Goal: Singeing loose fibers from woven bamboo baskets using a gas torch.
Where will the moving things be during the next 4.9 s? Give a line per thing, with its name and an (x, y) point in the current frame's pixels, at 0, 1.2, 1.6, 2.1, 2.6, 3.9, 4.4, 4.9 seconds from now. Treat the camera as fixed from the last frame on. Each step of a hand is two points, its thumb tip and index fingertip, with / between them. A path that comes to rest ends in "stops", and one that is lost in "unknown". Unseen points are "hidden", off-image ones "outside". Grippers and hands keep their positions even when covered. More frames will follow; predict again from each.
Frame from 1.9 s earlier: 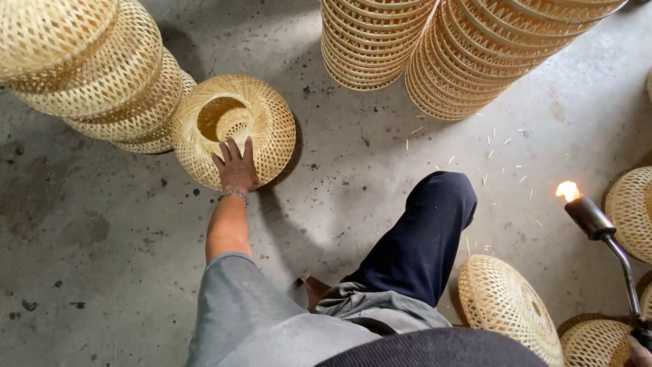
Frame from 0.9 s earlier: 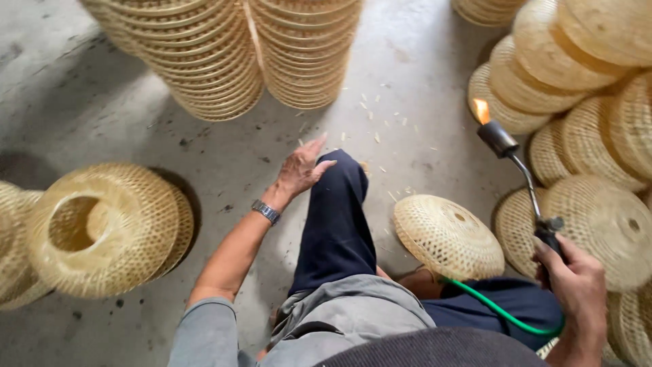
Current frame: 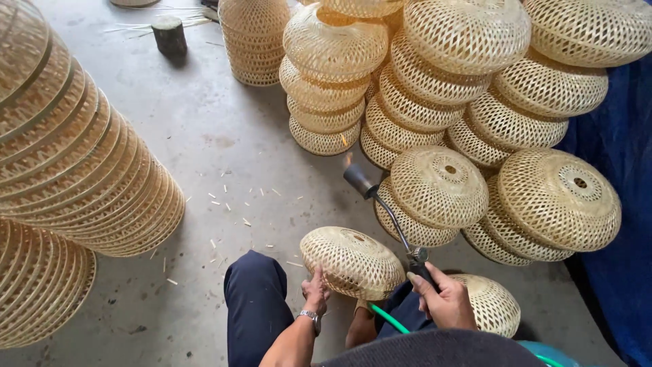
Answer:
gas torch with green hose: (392, 219) (401, 213) (357, 220) (351, 224) (371, 238) (359, 233) (368, 219) (316, 241)
round woven bamboo basket: (352, 262) (314, 214) (270, 183) (246, 183) (243, 187) (234, 189) (243, 195) (248, 219)
left hand: (318, 264)/(318, 276) (323, 209)/(321, 211) (302, 204)/(289, 192) (287, 223)/(275, 206) (271, 242)/(262, 228) (285, 246)/(269, 239) (290, 265)/(276, 255) (299, 271)/(285, 256)
right hand: (414, 279)/(412, 269) (410, 266)/(419, 254) (383, 271)/(387, 251) (378, 277)/(378, 256) (416, 290)/(413, 264) (405, 300)/(402, 269) (406, 284)/(405, 256) (361, 291)/(360, 261)

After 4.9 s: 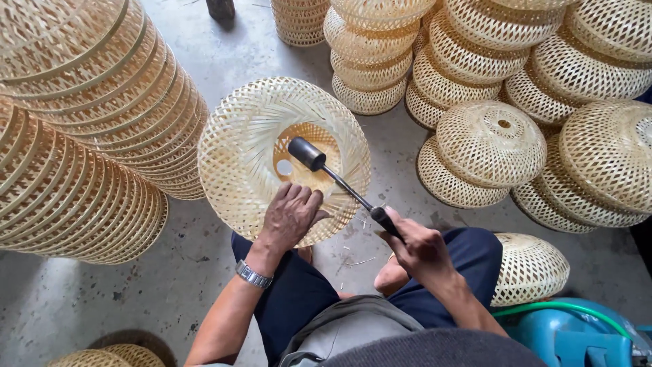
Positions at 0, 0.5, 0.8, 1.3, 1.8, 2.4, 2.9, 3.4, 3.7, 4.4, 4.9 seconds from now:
gas torch with green hose: (346, 188) (346, 181) (340, 162) (342, 140) (345, 135) (351, 135) (350, 120) (343, 116) (353, 115) (357, 143) (362, 131)
round woven bamboo basket: (283, 161) (278, 182) (271, 161) (278, 117) (284, 112) (287, 102) (291, 108) (309, 120) (312, 121) (319, 99) (324, 99)
left hand: (329, 215)/(316, 201) (334, 204)/(323, 196) (332, 199)/(327, 196) (326, 187)/(321, 175) (324, 186)/(319, 178) (314, 177)/(311, 168) (320, 173)/(317, 167) (320, 176)/(317, 170) (321, 178)/(319, 178) (317, 176)/(317, 170) (317, 177)/(316, 171)
right hand: (389, 236)/(389, 208) (374, 227)/(380, 203) (365, 201)/(372, 179) (371, 160)/(375, 157) (373, 153)/(375, 149) (374, 157)/(380, 149) (384, 147)/(381, 121) (379, 146)/(376, 119) (385, 144)/(385, 128) (396, 162)/(395, 155) (401, 163)/(400, 143)

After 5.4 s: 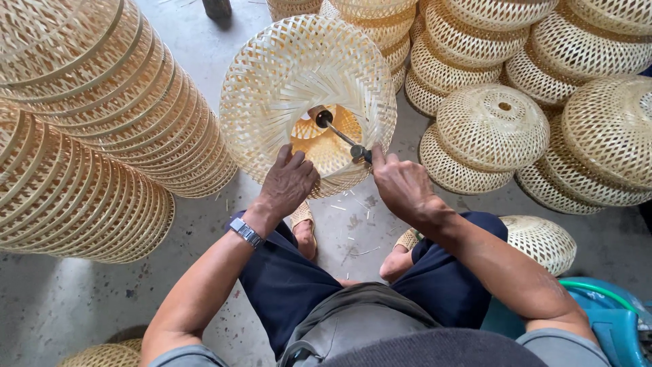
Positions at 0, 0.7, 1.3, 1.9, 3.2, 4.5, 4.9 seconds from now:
gas torch with green hose: (345, 140) (347, 147) (345, 156) (353, 146) (361, 137) (343, 163) (348, 154)
round woven bamboo basket: (308, 106) (323, 96) (350, 100) (352, 109) (306, 130) (292, 110) (293, 108)
left hand: (309, 180)/(308, 175) (306, 181)/(304, 176) (312, 183)/(314, 176) (321, 190)/(322, 180) (341, 198)/(337, 193) (315, 192)/(325, 173) (317, 190)/(326, 173)
right hand: (388, 168)/(384, 145) (373, 180)/(382, 165) (373, 185)/(374, 170) (371, 174)/(377, 160) (391, 168)/(391, 143) (371, 183)/(379, 171) (373, 176)/(378, 161)

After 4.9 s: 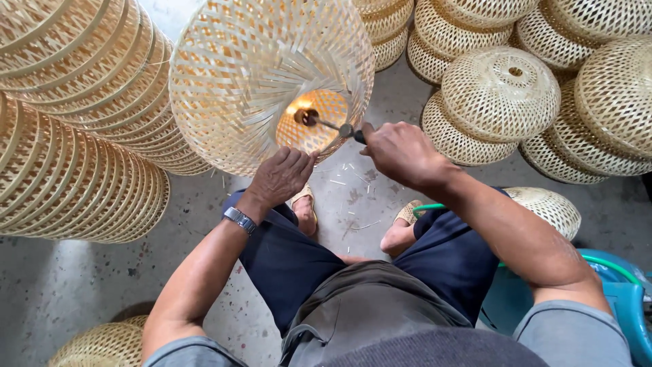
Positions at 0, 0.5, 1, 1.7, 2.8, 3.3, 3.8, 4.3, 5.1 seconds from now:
gas torch with green hose: (335, 127) (327, 141) (321, 143) (339, 110) (362, 138) (432, 135) (437, 126) (402, 115) (409, 125)
round woven bamboo basket: (272, 80) (302, 75) (304, 76) (301, 86) (264, 113) (301, 139) (326, 180) (319, 175) (314, 184)
left hand: (305, 167)/(314, 149) (313, 176)/(327, 157) (318, 177)/(332, 157) (320, 177)/(332, 161) (314, 163)/(316, 144) (216, 104)/(255, 89) (316, 167)/(312, 169) (328, 168)/(320, 170) (332, 155)/(344, 175)
right hand: (363, 149)/(368, 133) (355, 160)/(354, 148) (350, 162)/(347, 145) (360, 143)/(362, 119) (403, 188)/(408, 155) (462, 201)/(465, 178) (455, 185)/(458, 171) (420, 166)/(425, 151) (422, 172)/(433, 160)

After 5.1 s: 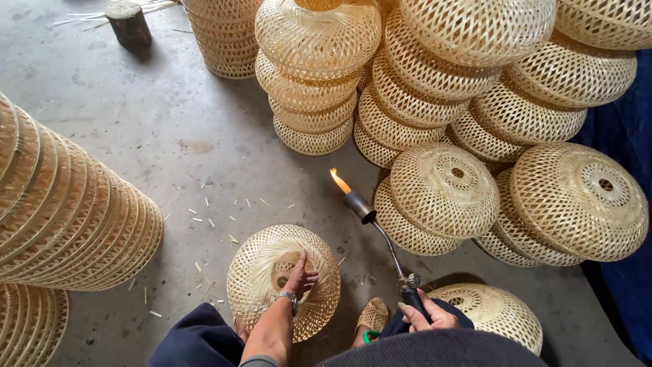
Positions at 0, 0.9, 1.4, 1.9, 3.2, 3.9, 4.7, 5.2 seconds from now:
gas torch with green hose: (389, 245) (416, 243) (379, 292) (342, 322) (328, 316) (345, 322) (333, 335) (330, 336)
round woven bamboo basket: (283, 283) (291, 254) (244, 230) (213, 211) (195, 228) (169, 223) (204, 243) (179, 231)
left hand: (304, 251)/(317, 270) (285, 277)/(280, 252) (212, 218)/(225, 205) (160, 215)/(175, 195) (133, 242)/(162, 214) (103, 282)/(131, 240) (143, 246)/(170, 220) (120, 266)/(138, 238)
right hand: (405, 307)/(417, 288) (423, 309)/(425, 297) (405, 364)/(411, 334) outside/(366, 362) outside/(372, 352) outside/(375, 366) outside outside

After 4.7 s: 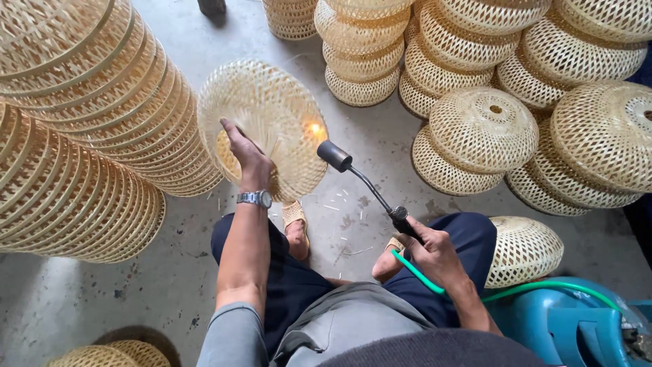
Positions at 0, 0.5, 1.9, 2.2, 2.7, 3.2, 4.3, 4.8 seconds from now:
round woven bamboo basket: (263, 131) (246, 114) (241, 129) (243, 122) (238, 111) (247, 129) (263, 139) (264, 122)
left hand: (220, 122)/(237, 111) (206, 130)/(215, 121) (198, 133)/(210, 116) (199, 127)/(214, 115) (187, 124)/(195, 115) (209, 132)/(213, 124) (224, 124)/(237, 114) (228, 124)/(237, 109)
right hand: (402, 238)/(399, 217) (406, 240)/(402, 219) (404, 236)/(399, 217) (408, 238)/(403, 217) (402, 240)/(395, 223) (401, 236)/(397, 213) (410, 233)/(407, 212) (413, 226)/(407, 208)

